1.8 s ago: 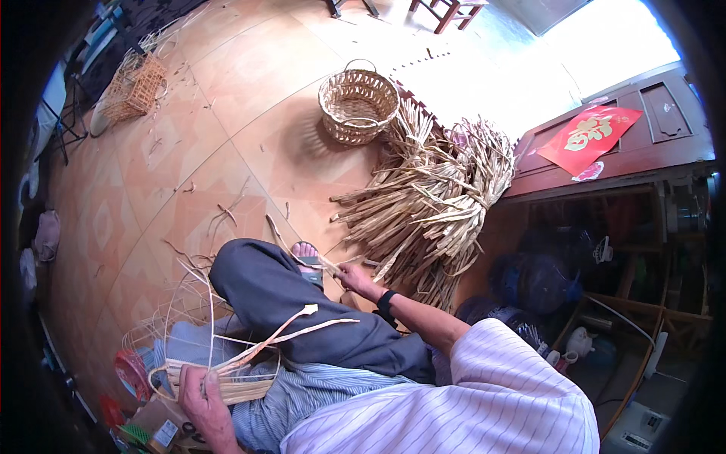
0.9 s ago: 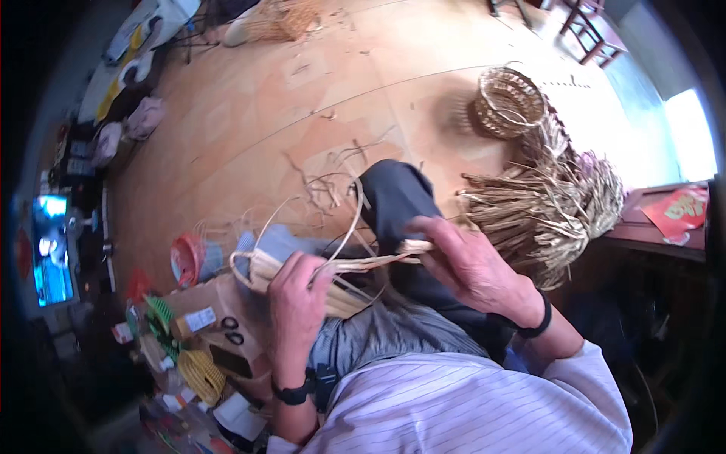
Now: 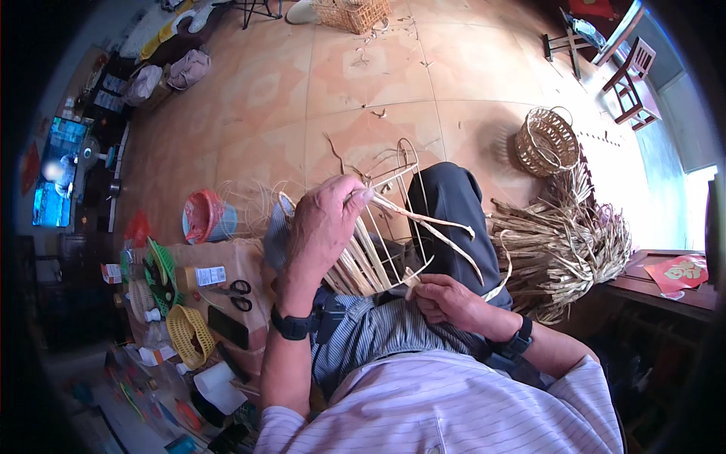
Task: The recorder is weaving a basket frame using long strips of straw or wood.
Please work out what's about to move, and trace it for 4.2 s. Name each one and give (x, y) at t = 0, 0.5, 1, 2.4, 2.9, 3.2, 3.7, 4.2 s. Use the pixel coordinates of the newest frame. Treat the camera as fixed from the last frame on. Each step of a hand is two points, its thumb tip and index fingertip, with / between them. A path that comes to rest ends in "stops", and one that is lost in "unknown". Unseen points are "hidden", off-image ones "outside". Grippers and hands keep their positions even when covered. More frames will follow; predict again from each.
partly woven wire basket frame: (365, 233) (351, 224) (349, 220) (351, 228) (345, 227) (356, 242) (364, 245) (357, 247)
long pale straw strip: (495, 291) (500, 285) (496, 284) (500, 297) (398, 267) (389, 247) (378, 229) (369, 235)
left hand: (368, 192)/(356, 193) (386, 282)/(382, 262) (373, 279)/(370, 270) (395, 283)/(396, 276) (399, 285)/(395, 273) (333, 189)/(317, 176) (357, 203)/(352, 210) (374, 244)/(361, 245)
right hand: (415, 286)/(411, 303) (401, 284)/(391, 286) (383, 284)/(374, 281) (407, 296)/(409, 314) (417, 253)/(409, 244) (383, 215)/(377, 198) (362, 186)/(364, 167) (362, 222)/(363, 202)

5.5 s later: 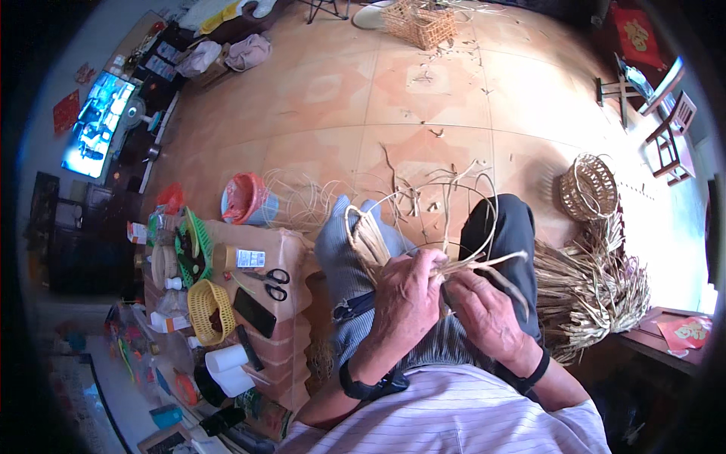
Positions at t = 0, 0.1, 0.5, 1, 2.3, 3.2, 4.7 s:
long pale straw strip: (445, 272) (446, 273) (446, 285) (522, 296) (458, 273) (450, 280) (413, 180)
left hand: (435, 278)/(438, 258) (438, 276)/(440, 256) (435, 275)/(434, 256) (450, 273)/(441, 267) (451, 267)/(445, 260) (436, 273)/(433, 262) (434, 268)/(437, 255)
right hand: (459, 305)/(453, 288) (454, 304)/(450, 287) (448, 302)/(453, 308) (508, 228)/(484, 242) (448, 299)/(455, 282) (456, 290)/(467, 294) (384, 61)/(349, 85)

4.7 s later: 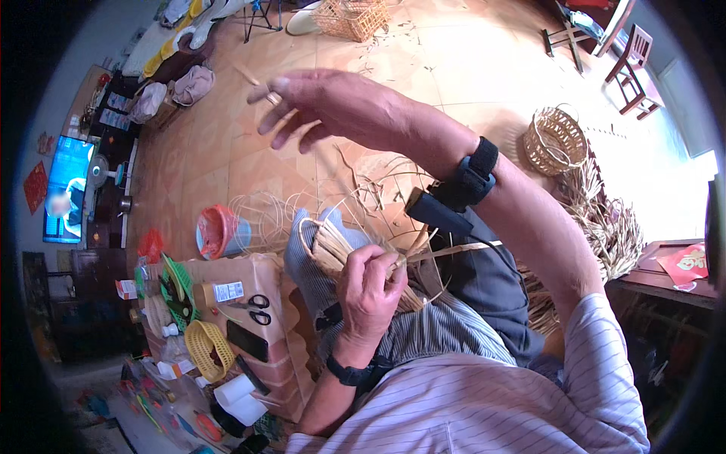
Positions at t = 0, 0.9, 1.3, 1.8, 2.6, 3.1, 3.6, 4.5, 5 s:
partly woven wire basket frame: (369, 244) (369, 245) (372, 251) (382, 248) (386, 261) (382, 258) (372, 259) (382, 247) (376, 244)
long pale straw strip: (340, 187) (409, 276) (422, 266) (428, 280) (432, 310) (465, 295) (416, 274) (446, 263) (402, 170)
left hand: (395, 265)/(392, 252) (401, 268)/(393, 262) (396, 248)/(390, 241) (389, 191)/(378, 189) (393, 225)/(382, 219) (396, 260)/(387, 234) (418, 265)/(408, 230) (427, 260)/(422, 254) (424, 253)/(410, 242)
right hand: (276, 79)/(257, 111) (418, 295)/(429, 291) (438, 303)/(437, 298) (443, 289)/(442, 280) (439, 324)/(450, 329) (414, 262)/(419, 288) (413, 243)/(410, 262) (438, 249)/(421, 243) (395, 185)/(397, 197)

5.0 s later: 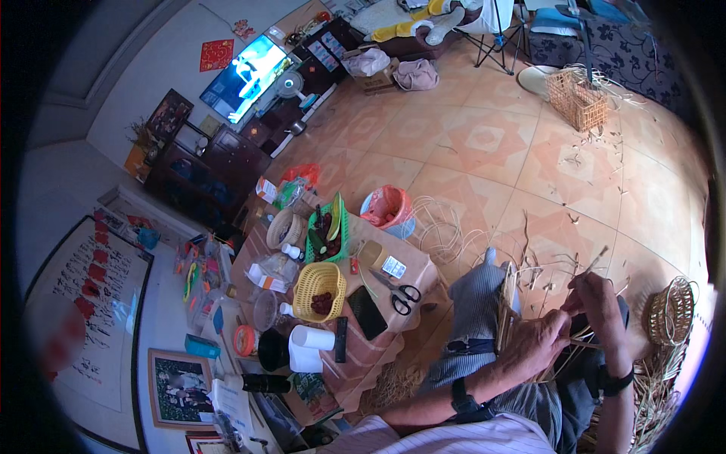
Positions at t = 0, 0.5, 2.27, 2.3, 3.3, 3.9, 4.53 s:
long pale straw strip: (590, 270) (570, 337) (563, 351) (563, 351) (566, 365) (573, 363) (580, 354)
right hand: (581, 278)/(573, 288) (575, 348)/(579, 345) (562, 353)/(561, 353) (563, 352)/(561, 353) (566, 369)/(564, 382) (579, 370)/(572, 384) (586, 367)/(574, 381)

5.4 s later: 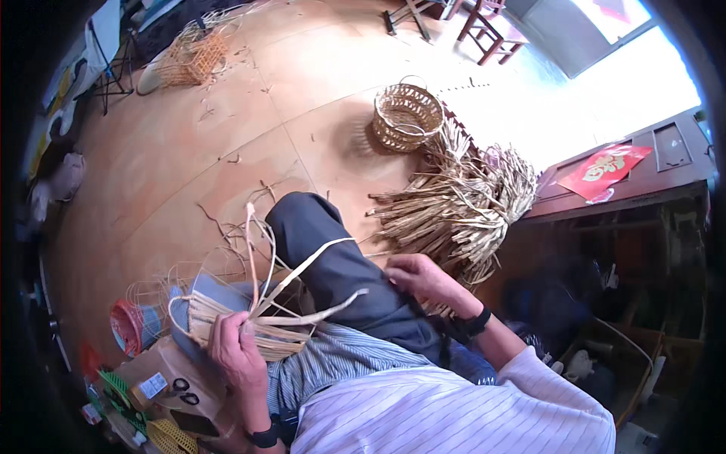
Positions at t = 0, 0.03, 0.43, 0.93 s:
long pale straw strip: (315, 317) (318, 320) (313, 327) (310, 332)
left hand: (249, 322)/(245, 316) (249, 322)/(245, 316) (241, 325)/(237, 322) (237, 329)/(233, 326)
right hand: (385, 274)/(387, 279) (394, 270)/(396, 272) (460, 240)/(460, 237) (465, 234)/(464, 231)

